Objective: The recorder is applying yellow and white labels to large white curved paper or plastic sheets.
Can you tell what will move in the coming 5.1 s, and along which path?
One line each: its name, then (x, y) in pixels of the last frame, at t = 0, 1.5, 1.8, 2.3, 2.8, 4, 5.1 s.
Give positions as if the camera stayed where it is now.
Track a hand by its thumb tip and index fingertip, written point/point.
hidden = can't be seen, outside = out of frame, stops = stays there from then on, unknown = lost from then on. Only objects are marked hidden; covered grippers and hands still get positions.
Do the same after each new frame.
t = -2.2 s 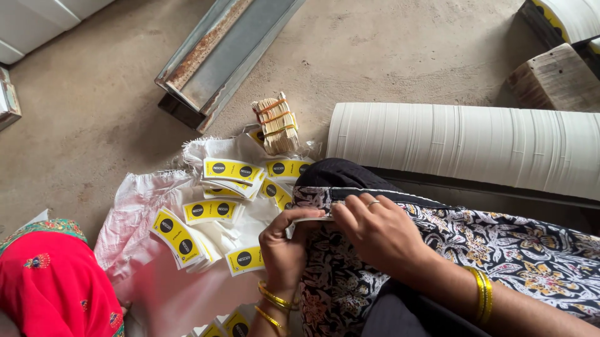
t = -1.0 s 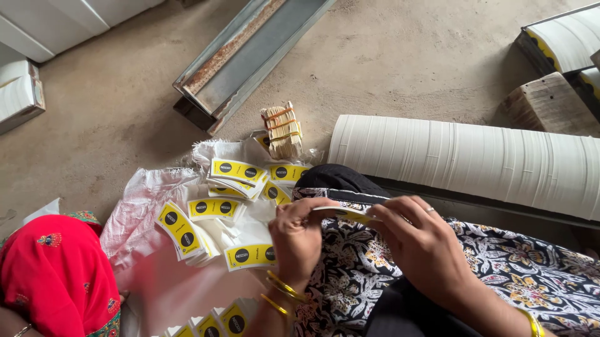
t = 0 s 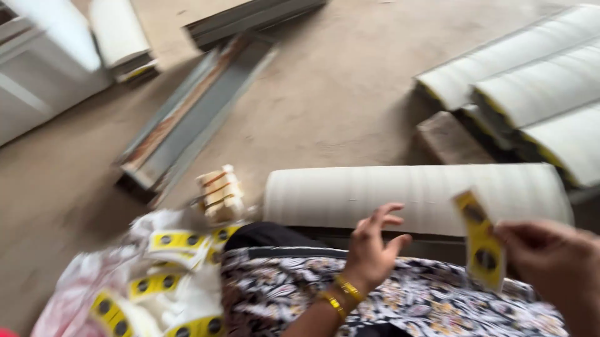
small bunch of yellow and white labels: (481, 241) (533, 195) (529, 197) (529, 195) (527, 194) (529, 196) (525, 199)
left hand: (408, 239)/(400, 205) (534, 189)/(508, 126) (531, 173)/(499, 126) (532, 179)/(501, 126) (527, 192)/(503, 128) (531, 192)/(504, 130) (526, 190)/(504, 129)
right hand: (506, 229)/(505, 227) (536, 184)/(540, 181) (520, 168)/(522, 168) (520, 173)/(526, 179) (530, 223)/(531, 218) (541, 192)/(540, 190) (537, 210)/(538, 207)

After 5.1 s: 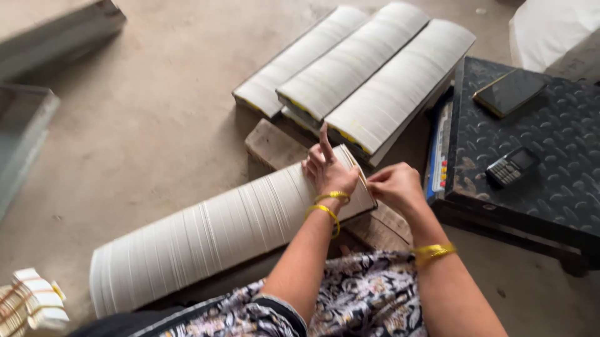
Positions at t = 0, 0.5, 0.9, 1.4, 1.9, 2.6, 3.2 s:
long metal tray filled with white curved sheets: (232, 231) (232, 231) (232, 231) (241, 220) (240, 210) (250, 203) (253, 220)
wooden block: (326, 190) (326, 190) (326, 190) (326, 190) (335, 179) (361, 126) (368, 3)
left hand: (357, 169)/(320, 124) (358, 159)/(320, 120) (363, 164)/(326, 122) (387, 207)/(375, 185) (389, 194)/(366, 182) (391, 215)/(377, 197) (396, 206)/(383, 201)
right hand: (371, 181)/(371, 178) (356, 154)/(359, 151) (359, 156)/(360, 155) (398, 165)/(393, 163) (342, 224)/(372, 187) (358, 152)/(357, 99) (382, 70)/outside

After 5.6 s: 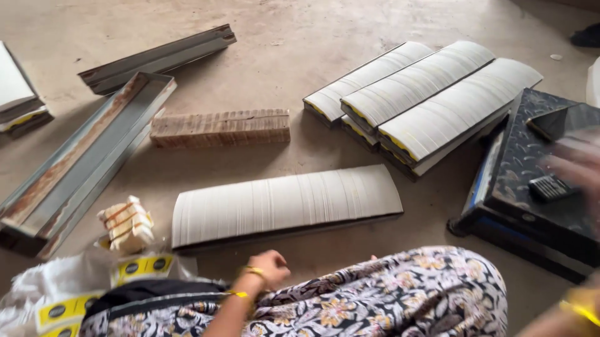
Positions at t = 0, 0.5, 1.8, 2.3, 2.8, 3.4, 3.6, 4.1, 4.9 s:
long metal tray filled with white curved sheets: (286, 206) (301, 212) (302, 208) (313, 202) stops
left hand: (282, 266)/(277, 259) (189, 206)/(184, 220) (208, 194)/(198, 184) (355, 170)/(355, 170) (357, 172)/(355, 172) (359, 172)/(359, 171) (359, 172)/(358, 172) (360, 173)/(358, 172) (354, 179)/(356, 178)
right hand: (503, 147)/(506, 131) (391, 189)/(410, 186) (393, 204)/(415, 196) (391, 189)/(408, 177) (387, 185)/(405, 174) (389, 193)/(403, 172) (389, 194)/(403, 172) (389, 195)/(402, 173) (395, 184)/(403, 179)

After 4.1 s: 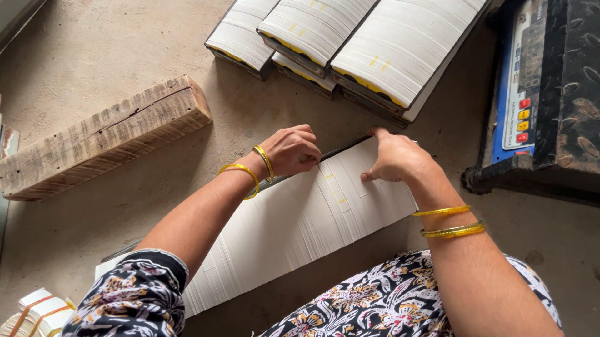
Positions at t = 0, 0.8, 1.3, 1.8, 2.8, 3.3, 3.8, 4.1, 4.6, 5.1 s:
left hand: (313, 161)/(310, 163) (308, 172)/(311, 168) (307, 173)/(312, 169) (304, 165)/(312, 163) (306, 167)/(308, 162) (302, 166)/(305, 162) (301, 165)/(302, 161) (299, 165)/(300, 162) (294, 167)/(292, 166) (306, 176)/(281, 150)
right hand: (364, 181)/(374, 132) (368, 158)/(377, 140) (399, 155)/(377, 137) (398, 155)/(377, 138) (387, 151)/(373, 139) (382, 151)/(372, 137) (381, 150)/(369, 137) (382, 151)/(368, 137) (338, 162)/(356, 144) (312, 179)/(313, 164)

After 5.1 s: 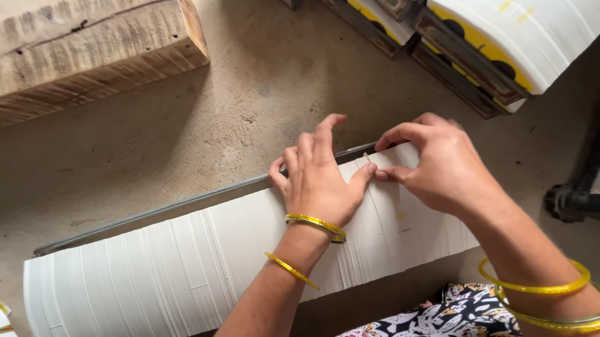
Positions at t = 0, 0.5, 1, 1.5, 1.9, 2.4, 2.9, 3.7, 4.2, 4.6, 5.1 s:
left hand: (373, 170)/(338, 117) (374, 168)/(324, 102) (374, 168)/(323, 101) (375, 164)/(321, 97) (373, 168)/(326, 103) (388, 183)/(348, 105) (391, 181)/(342, 101) (393, 182)/(355, 107) (386, 182)/(363, 128) stops
right hand: (379, 173)/(383, 148) (383, 173)/(388, 146) (375, 150)/(374, 140) (374, 145)/(380, 138) (374, 153)/(381, 146) (377, 164)/(382, 145) (385, 161)/(388, 147) (391, 160)/(393, 147) (390, 152)/(393, 146) (387, 153)/(395, 148) (385, 155)/(396, 148)

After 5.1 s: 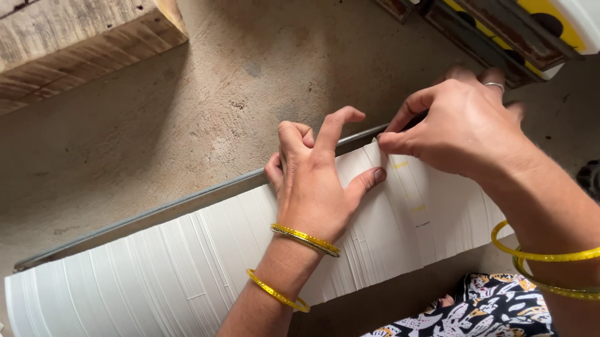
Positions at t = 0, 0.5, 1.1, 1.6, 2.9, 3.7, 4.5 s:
single curved white and yellow sheet: hidden (390, 168) (400, 171) (401, 168) (418, 192) (423, 191) (408, 296)
left hand: (385, 178)/(356, 118) (369, 150)/(366, 134) (381, 142)/(378, 142) (380, 139)/(383, 143) (408, 166)/(404, 162) (422, 198)/(428, 196) (412, 319)/outside
right hand: (384, 147)/(397, 137) (388, 159)/(439, 81) (397, 164)/(440, 87) (397, 164)/(441, 84) (395, 165)/(436, 87) (402, 154)/(437, 87) (411, 166)/(443, 99)

